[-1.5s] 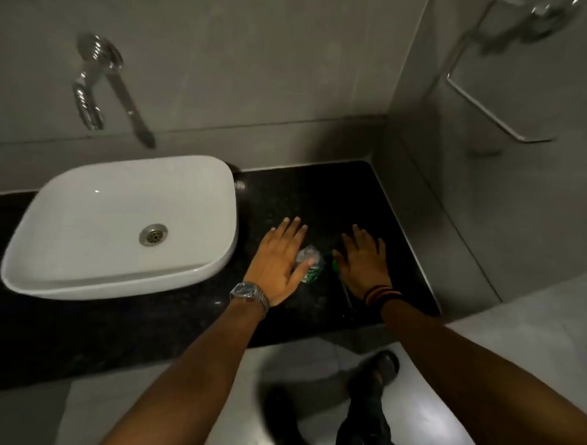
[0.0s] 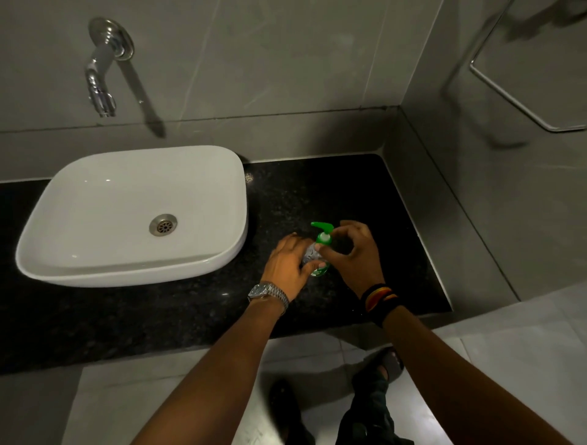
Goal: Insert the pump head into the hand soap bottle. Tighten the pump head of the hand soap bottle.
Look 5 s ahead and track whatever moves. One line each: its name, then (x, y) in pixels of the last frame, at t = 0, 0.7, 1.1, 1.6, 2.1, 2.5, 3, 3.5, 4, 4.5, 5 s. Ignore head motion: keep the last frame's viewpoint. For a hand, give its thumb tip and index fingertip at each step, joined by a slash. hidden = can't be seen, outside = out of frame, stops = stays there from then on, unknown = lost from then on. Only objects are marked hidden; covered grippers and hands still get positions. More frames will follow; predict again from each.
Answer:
right hand: (318, 249)/(329, 238) (318, 248)/(320, 238) (309, 253)/(323, 233) (311, 249)/(328, 242) (309, 254)/(324, 238) (311, 255)/(322, 238) (312, 249)/(330, 245) (313, 253)/(324, 242) (316, 255)/(324, 248) (330, 229)/(333, 233) (325, 236)/(332, 249)

